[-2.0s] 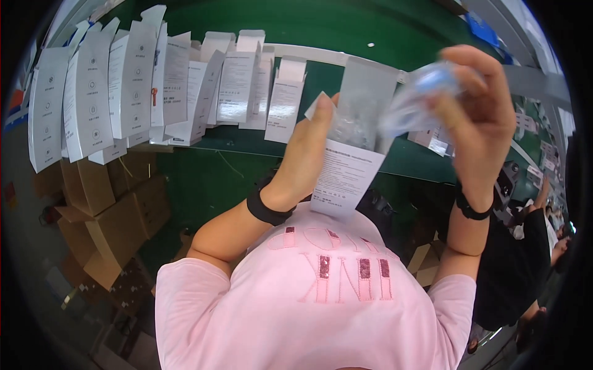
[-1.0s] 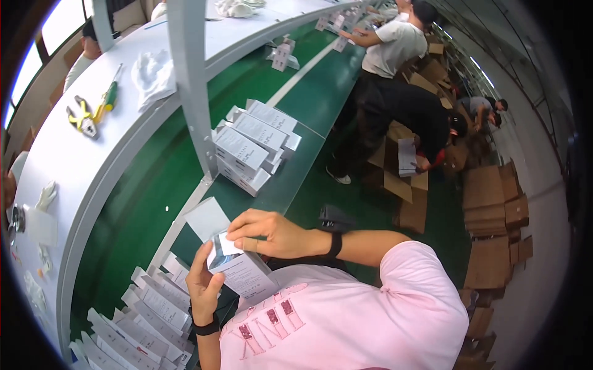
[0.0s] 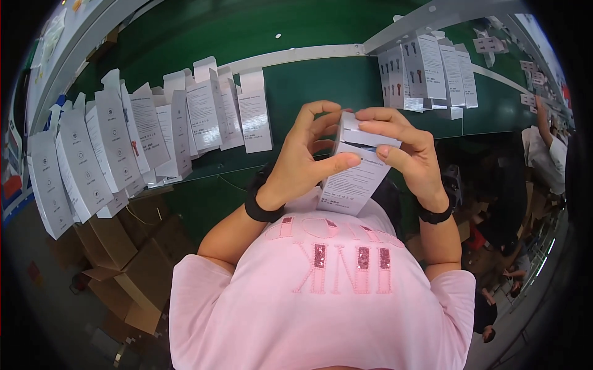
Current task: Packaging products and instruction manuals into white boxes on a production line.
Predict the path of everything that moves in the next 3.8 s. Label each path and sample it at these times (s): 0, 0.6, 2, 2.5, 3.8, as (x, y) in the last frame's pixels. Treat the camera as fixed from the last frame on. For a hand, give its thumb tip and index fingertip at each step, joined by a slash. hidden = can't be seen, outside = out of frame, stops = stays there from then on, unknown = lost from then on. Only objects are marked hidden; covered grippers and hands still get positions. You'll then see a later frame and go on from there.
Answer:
white product box: (357, 168) (366, 158) hidden hidden (496, 98)
open white product box: (254, 116) (254, 116) (254, 116) (254, 116) (274, 113)
left hand: (355, 163)/(337, 110) (375, 150)/(380, 122) (387, 154)/(379, 135) (320, 165)/(316, 150) (257, 146)/(270, 149)
right hand: (379, 153)/(364, 128) (391, 166)/(402, 115) (492, 87)/(502, 67) (395, 128)/(375, 96) (273, 108)/(274, 99)

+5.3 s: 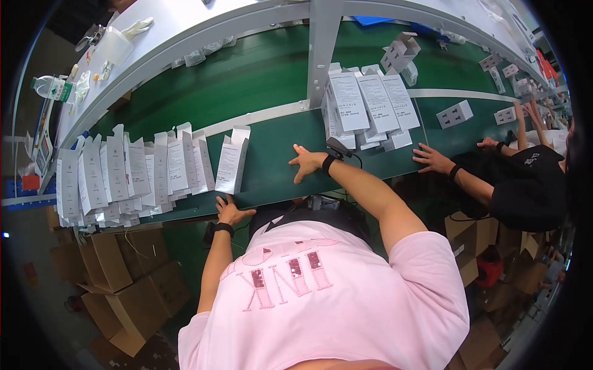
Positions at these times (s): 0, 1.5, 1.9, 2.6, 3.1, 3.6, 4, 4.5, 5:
open white product box: (400, 53) (388, 50) (435, 63) (357, 96) stops
bubble-wrapped blue product: (410, 72) (410, 72) (410, 72) (410, 72) (419, 65) (430, 58) (275, 171) (191, 183) (167, 182)
right hand: (297, 185)/(289, 163) (398, 59)/(404, 60) (458, 57)/(460, 73) (399, 56)/(406, 53) (384, 64)/(387, 55) (435, 72)/(445, 63) (296, 165)/(270, 147) (192, 145)/(186, 131) (168, 180)/(147, 163)

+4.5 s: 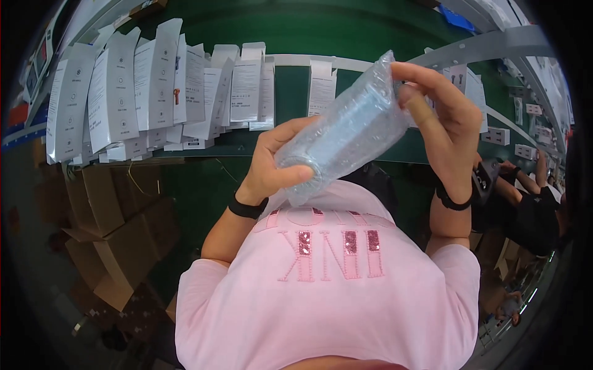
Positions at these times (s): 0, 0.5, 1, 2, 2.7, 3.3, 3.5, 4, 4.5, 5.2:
bubble-wrapped blue product: (343, 131) (300, 119) (302, 125) outside outside hidden hidden hidden hidden hidden
left hand: (306, 170)/(320, 121) (294, 170)/(286, 120) (290, 181)/(295, 127) (317, 157)/(301, 149) (307, 161)/(294, 154) (296, 151)/(285, 136) (307, 151)/(301, 134) (310, 111)/(286, 87) (361, 120)/(360, 99) (361, 143)/(364, 136)
right hand: (412, 98)/(403, 74) (341, 123)/(322, 86) (329, 140)/(341, 37) outside outside (346, 69)/(348, 55) (359, 128)/(358, 114) (413, 167)/(413, 157) (505, 272)/(516, 235) (467, 365)/(488, 328)

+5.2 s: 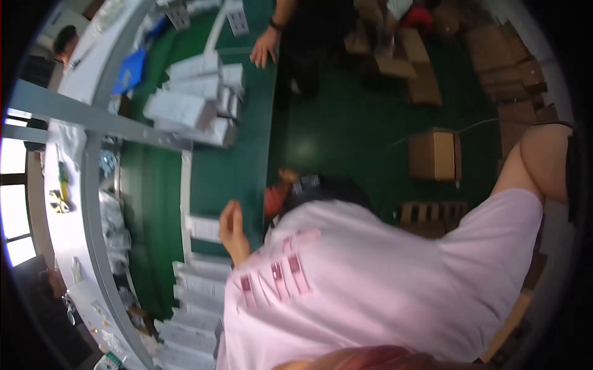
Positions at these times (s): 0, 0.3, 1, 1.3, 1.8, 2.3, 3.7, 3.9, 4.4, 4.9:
open white product box: (204, 228) (204, 228) (204, 228) (204, 228) (204, 228) (204, 228) (196, 246) (189, 280) (199, 290) (199, 290)
left hand: (237, 211)/(235, 204) (250, 188)/(249, 181) (255, 191)/(252, 185) (249, 202)/(245, 195) (235, 234)/(231, 228) (237, 241)/(229, 252) (222, 242)/(201, 267) (206, 275)/(188, 305) (248, 274)/(231, 276) (252, 255)/(239, 256)
right hand: (508, 128)/(448, 55) (491, 117)/(458, 79) (463, 51)/(447, 26) (455, 36)/(434, 12) (246, 68)/(221, 57) (217, 197)/(202, 184) (200, 235)/(201, 233) (189, 265)/(190, 261) (192, 247)/(199, 238) (269, 160)/(272, 157)

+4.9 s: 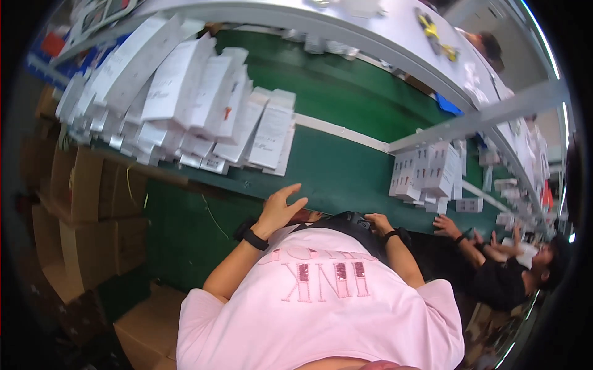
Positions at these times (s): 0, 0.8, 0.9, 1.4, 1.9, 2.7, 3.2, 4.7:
white printed box: (134, 63) (134, 63) (134, 63) (134, 63) (134, 63) (134, 63) (127, 62) (72, 97)
left hand: (301, 203)/(295, 186) (295, 224)/(301, 195) (295, 224)/(301, 196) (295, 216)/(302, 197) (313, 217)/(315, 199) (213, 193)/(198, 172) (119, 92)/(81, 79) (69, 111)/(65, 106)
right hand: (364, 214)/(364, 216) (359, 211)/(358, 214) (359, 211)/(359, 215) (361, 217)/(359, 220) (369, 216)/(367, 219) (304, 126)/(294, 120) (242, 136)/(243, 105) (54, 178)/(48, 143)

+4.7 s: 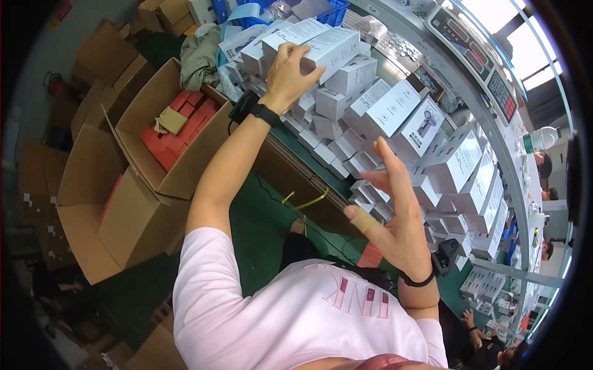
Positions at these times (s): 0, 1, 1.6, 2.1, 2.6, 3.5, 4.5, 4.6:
white printed box: (330, 52) (341, 56) (341, 56) hidden hidden hidden hidden hidden
white printed box: (452, 159) (461, 161) (461, 159) (360, 66) (345, 64) (467, 201) hidden hidden
white printed box: (474, 180) (474, 180) (485, 187) (388, 81) (380, 72) (380, 72) hidden hidden
white printed box: (487, 203) (487, 203) (493, 198) (424, 106) (425, 107) (425, 107) hidden hidden
white printed box: hidden (491, 226) (504, 223) (445, 135) (443, 136) (443, 136) hidden hidden
open white product box: hidden hidden hidden hidden hidden (503, 241) (489, 218) (488, 222)
left hand: (322, 69)/(309, 50) (454, 147)/(433, 115) (459, 191)/(456, 167) (364, 68)/(347, 62) (351, 72)/(341, 64) (481, 200)/(467, 151) (439, 288)/(433, 282) (439, 285)/(434, 278)
right hand: (354, 215)/(384, 145) (505, 262)/(499, 253) (501, 233)/(495, 225) (449, 142)/(440, 143) (461, 166)/(463, 158) (479, 275)/(476, 274) (489, 226)/(493, 221) (492, 228)/(494, 225)

